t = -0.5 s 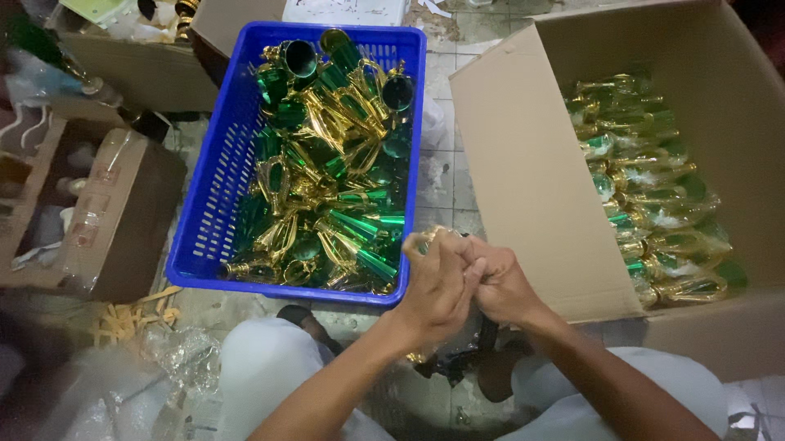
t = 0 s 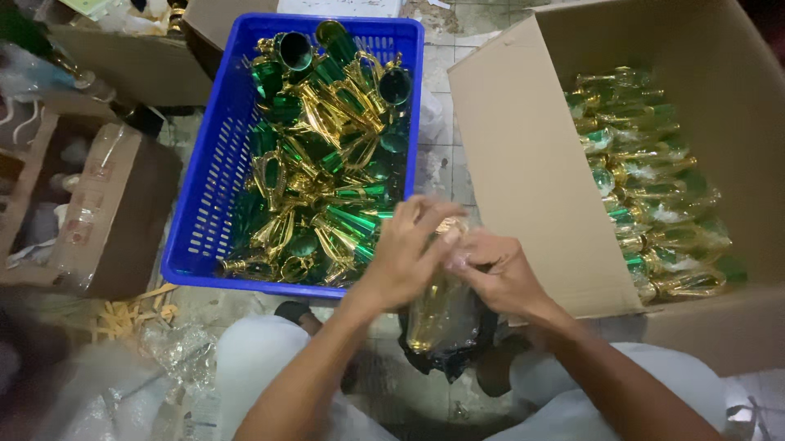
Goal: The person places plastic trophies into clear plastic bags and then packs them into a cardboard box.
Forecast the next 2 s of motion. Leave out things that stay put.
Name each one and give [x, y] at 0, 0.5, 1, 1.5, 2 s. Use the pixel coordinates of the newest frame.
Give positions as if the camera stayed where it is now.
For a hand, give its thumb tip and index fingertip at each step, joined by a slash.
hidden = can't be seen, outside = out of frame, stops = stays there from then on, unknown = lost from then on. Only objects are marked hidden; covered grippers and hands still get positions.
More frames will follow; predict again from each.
gold and green trophy in clear plastic bag: [439, 298] [448, 295] [450, 293] [455, 294] [463, 275]
left hand: [459, 240]/[467, 224] [460, 245]/[463, 244] [449, 255]/[459, 248] [464, 272]/[465, 257] [455, 246]/[464, 250]
right hand: [442, 264]/[462, 286] [449, 268]/[462, 287] [468, 261]/[466, 260] [467, 260]/[466, 261] [465, 258]/[473, 238]

